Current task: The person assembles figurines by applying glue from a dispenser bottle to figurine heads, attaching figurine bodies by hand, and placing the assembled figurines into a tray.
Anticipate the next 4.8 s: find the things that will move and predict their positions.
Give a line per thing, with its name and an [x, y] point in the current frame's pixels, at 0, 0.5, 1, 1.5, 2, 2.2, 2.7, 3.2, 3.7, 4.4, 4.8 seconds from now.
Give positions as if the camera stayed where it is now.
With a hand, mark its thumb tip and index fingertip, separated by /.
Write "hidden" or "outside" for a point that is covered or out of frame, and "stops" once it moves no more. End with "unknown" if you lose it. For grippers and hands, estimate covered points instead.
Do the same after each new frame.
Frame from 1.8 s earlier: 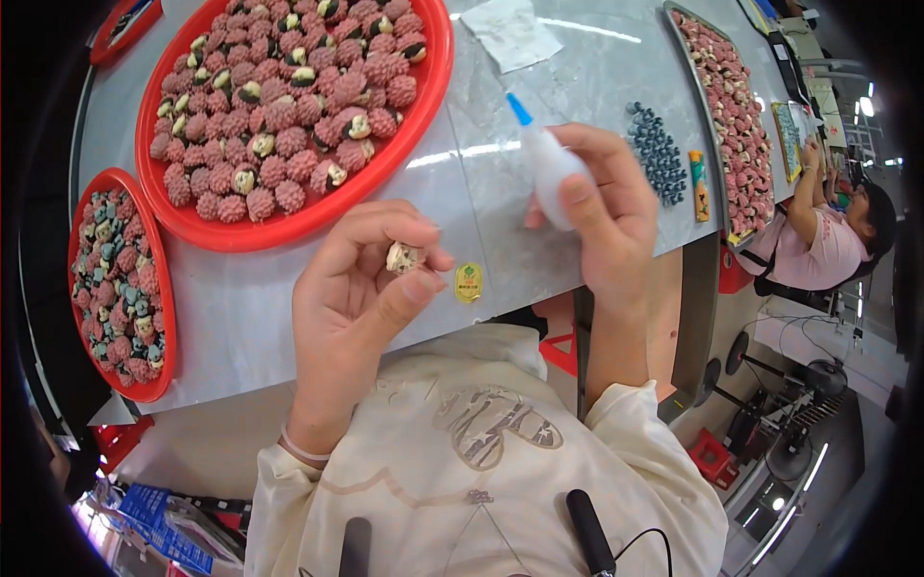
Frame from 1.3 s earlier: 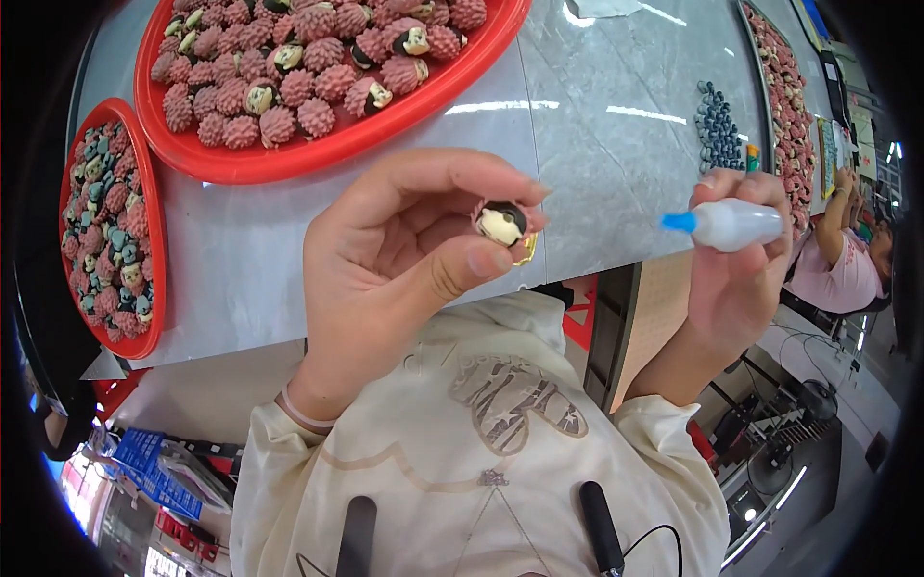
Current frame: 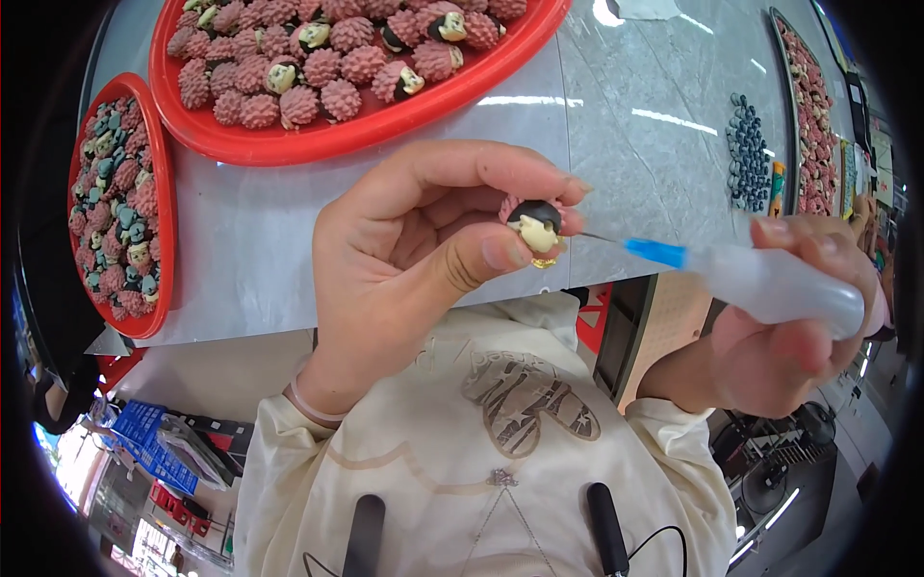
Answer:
white glue bottle with blue nozzle: [765, 283] [691, 143] [666, 137] stops
pink-capped figurine head: [533, 224] [551, 219] [535, 218] [551, 232] [561, 244] [566, 252] [560, 260] [562, 264] [553, 250] hidden hidden
small blue figurine body: hidden hidden hidden [730, 200] [698, 259] [642, 264] [600, 265] [595, 263] [583, 251] hidden hidden
left hand: [548, 251]/[532, 166] [549, 253]/[555, 180] [537, 234]/[518, 168] [556, 252]/[538, 167] [576, 269]/[546, 170] [573, 278]/[544, 180] [565, 280]/[543, 197] [554, 278]/[540, 235] [545, 267]/[542, 218] [115, 186]/[110, 166] [343, 17]/outside
right hand: [790, 383]/[793, 237] [657, 162]/[696, 109] [742, 217]/[753, 206] [734, 212]/[743, 196] [699, 289]/[714, 240] [630, 303]/[668, 237] [586, 307]/[628, 256] [575, 300]/[613, 263] [569, 274]/[603, 258] [619, 290]/[604, 220] [649, 269]/[654, 242]

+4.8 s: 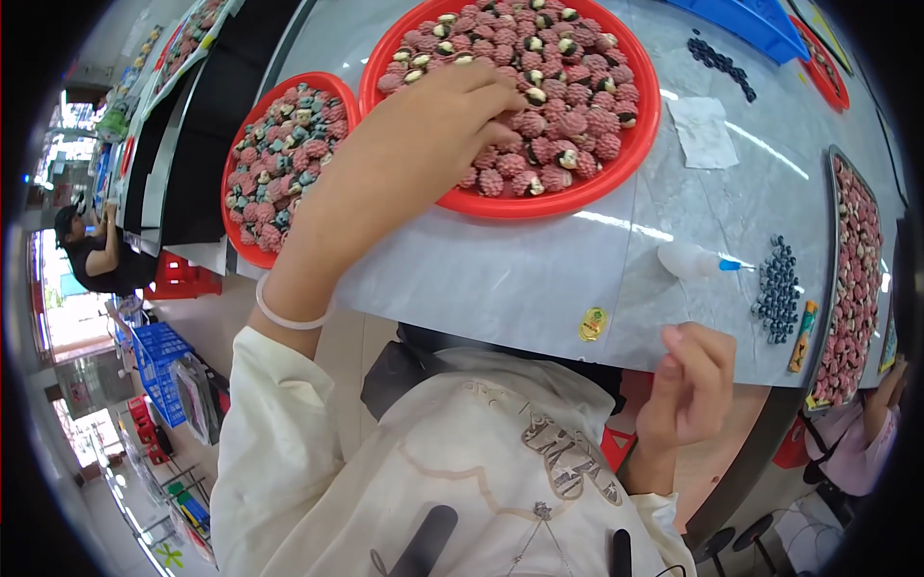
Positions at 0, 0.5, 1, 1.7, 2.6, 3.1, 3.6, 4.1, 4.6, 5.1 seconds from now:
white glue bottle with blue nozzle: [689, 260] [689, 260] [732, 300] [727, 329] [775, 313] [699, 280] stops
pink-capped figurine head: hidden [515, 144] [599, 296] [602, 298] [609, 306] [602, 306] [605, 313] [603, 319] [603, 326] [612, 325]
small blue figurine body: hidden hidden hidden hidden hidden hidden hidden [760, 309] [759, 318] [669, 349]
left hand: [508, 128]/[526, 93] [521, 162]/[527, 136] [603, 310]/[604, 266] [601, 307]/[607, 267] [612, 313]/[609, 277] [597, 324]/[599, 283] [598, 328]/[609, 288] [595, 336]/[608, 295] [607, 342]/[604, 299] [607, 335]/[610, 291]
right hand: [661, 354]/[668, 334] [744, 301]/[761, 275] [738, 330]/[741, 277] [770, 375]/[755, 295] [783, 376]/[793, 318] [705, 300]/[725, 268] [760, 313]/[771, 308] [756, 317]/[765, 315] [757, 327]/[776, 312] [681, 362]/[681, 318]

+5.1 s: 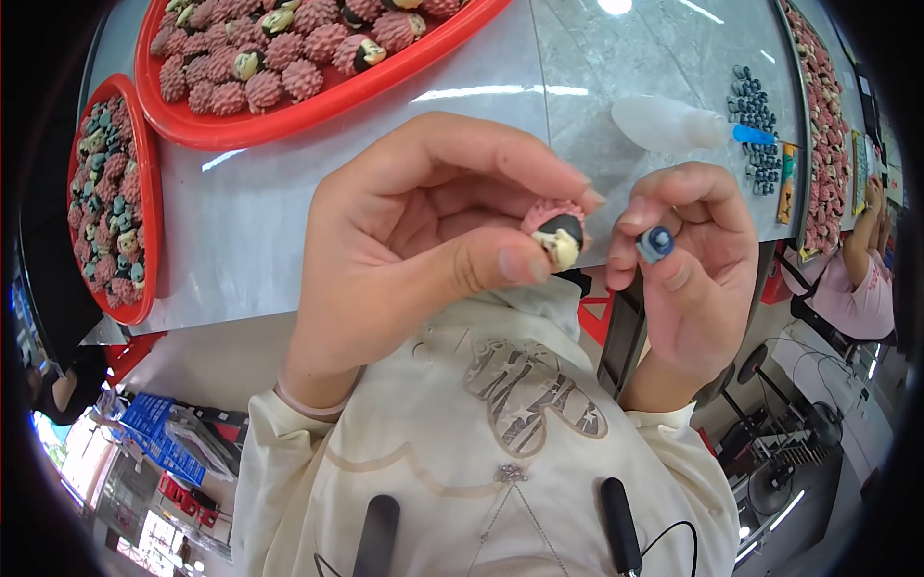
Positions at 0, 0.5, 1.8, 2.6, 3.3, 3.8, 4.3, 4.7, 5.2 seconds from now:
white glue bottle with blue nozzle: [671, 125] [671, 125] [671, 125] [671, 125] [671, 125] [660, 136] [790, 211] [771, 196] [769, 252]
pink-capped figurine head: [556, 235] [558, 237] [127, 185] hidden hidden hidden hidden hidden hidden
small blue figurine body: [655, 244] [609, 243] [136, 206] hidden hidden hidden hidden hidden hidden
pink-capped figurine head: hidden hidden hidden hidden outside [544, 189] [534, 190] [529, 177] [531, 180]
left hand: [553, 263]/[533, 175] [556, 260]/[527, 163] [190, 186]/[160, 124] [124, 157]/[118, 134] [368, 24]/outside [562, 220]/[570, 155] [534, 208]/[529, 133] [529, 200]/[523, 114] [540, 201]/[528, 121]
right hand: [684, 266]/[659, 190] [606, 285]/[645, 235] [578, 351]/[581, 219] [539, 231]/[540, 196] [674, 224]/[672, 204] [629, 166]/[639, 99] [790, 276]/[793, 153] [827, 261]/[778, 134] [759, 363]/[801, 206]

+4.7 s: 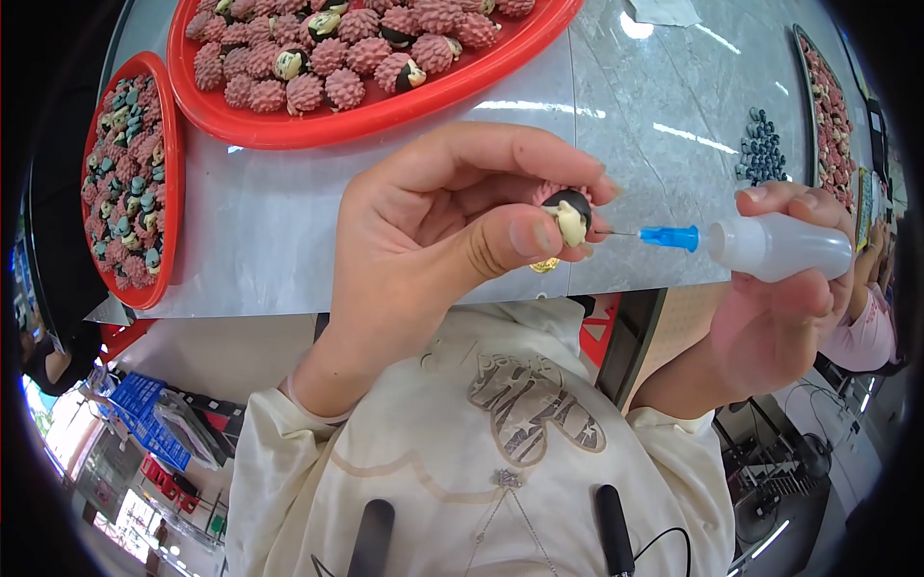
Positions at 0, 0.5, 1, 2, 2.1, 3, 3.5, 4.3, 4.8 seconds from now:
white glue bottle with blue nozzle: [772, 247] [764, 298] [790, 298] [677, 137] stops
pink-capped figurine head: [566, 215] [566, 217] [565, 214] [566, 219] [565, 217] [587, 234] [580, 248] [348, 184] hidden
small blue figurine body: hidden hidden hidden [752, 181] [750, 179] [635, 255] [610, 258] [363, 202] hidden
left hand: [572, 241]/[561, 151] [578, 241]/[564, 159] [579, 235]/[562, 158] [558, 234]/[548, 167] [557, 233]/[547, 166] [602, 255]/[573, 163] [579, 295]/[568, 205] [380, 234]/[391, 149] [142, 179]/[137, 157]
right hand: [817, 304]/[785, 185] [749, 390]/[798, 255] [790, 408]/[828, 270] [746, 178]/[756, 172] [745, 178]/[756, 170] [613, 284]/[660, 243] [587, 282]/[645, 258] [563, 362]/[603, 254] [585, 264]/[599, 205]

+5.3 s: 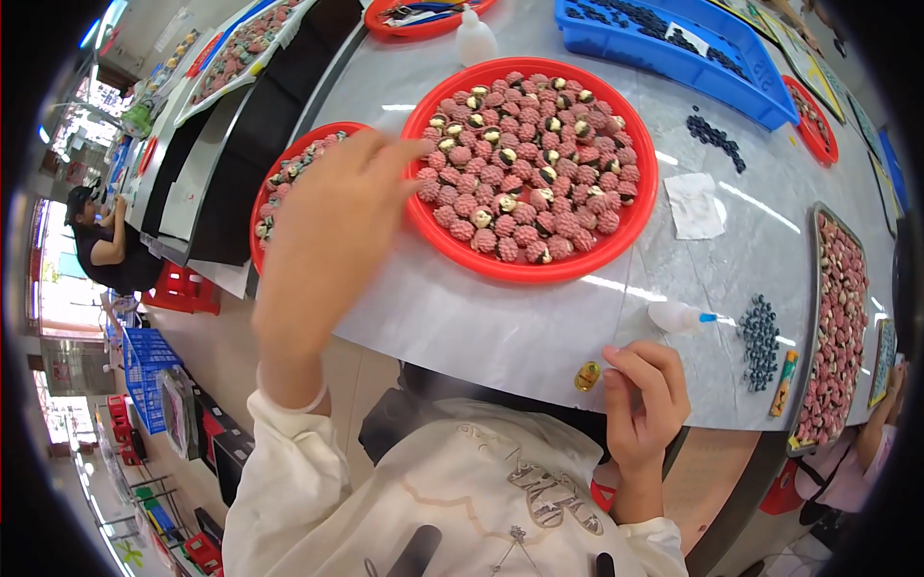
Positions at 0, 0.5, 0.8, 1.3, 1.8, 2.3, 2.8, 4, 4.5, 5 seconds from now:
white glue bottle with blue nozzle: [674, 316] [674, 316] [674, 316] [695, 346] [708, 376] [698, 369] [680, 393] [676, 324] [669, 327] [669, 327]
pink-capped figurine head: hidden hidden [562, 203] [575, 365] [588, 355] [589, 349] [588, 349] [593, 355] [595, 363] [596, 362]
small blue figurine body: hidden hidden hidden hidden hidden hidden hidden hidden [742, 337] [755, 375]
left hand: [425, 199]/[435, 163] [539, 224]/[583, 212] [529, 226]/[560, 213] [583, 388]/[596, 350] [591, 367]/[594, 327] [587, 353]/[596, 320] [590, 352]/[598, 325] [587, 361]/[596, 337] [588, 370]/[604, 343] [596, 364]/[604, 340]
right hand: [611, 370]/[616, 355] [662, 387]/[664, 376] [684, 344]/[706, 319] [688, 364]/[706, 321] [732, 449]/[743, 357] [746, 425]/[728, 352] [708, 462]/[718, 374] [660, 340]/[700, 315] [741, 339]/[750, 329] [752, 382]/[763, 357]

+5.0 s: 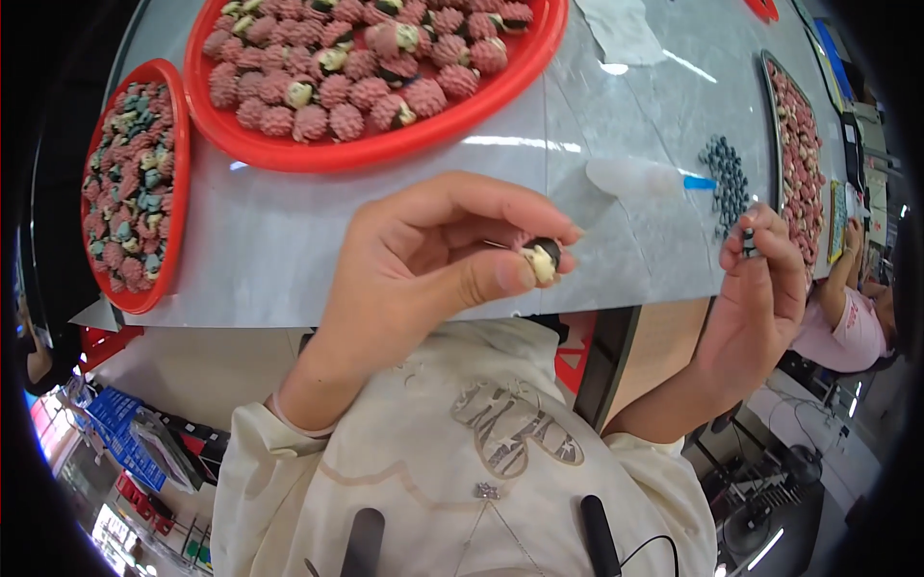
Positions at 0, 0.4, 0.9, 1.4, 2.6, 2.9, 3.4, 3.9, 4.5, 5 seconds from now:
pink-capped figurine head: [539, 261] [537, 263] [538, 277] [545, 284] [103, 171] hidden hidden hidden hidden hidden
small blue figurine body: [749, 242] [650, 291] [583, 285] [568, 292] hidden hidden hidden hidden hidden hidden
left hand: [542, 268]/[540, 220] [542, 280]/[539, 213] [544, 295]/[532, 228] [532, 302]/[534, 256] [116, 179]/[104, 174] [115, 163]/[101, 141] [112, 182]/[100, 173] [126, 157]/[115, 129] [145, 110]/[146, 72] [357, 95]/[382, 53]
right hand: [747, 251]/[756, 219] [660, 334]/[661, 280] [587, 313]/[619, 264] [558, 309]/[594, 295] [546, 277]/[548, 232] [536, 266]/[537, 236] [543, 255]/[536, 238] [538, 249]/[527, 240] [539, 254]/[529, 246] [666, 243]/[676, 219]

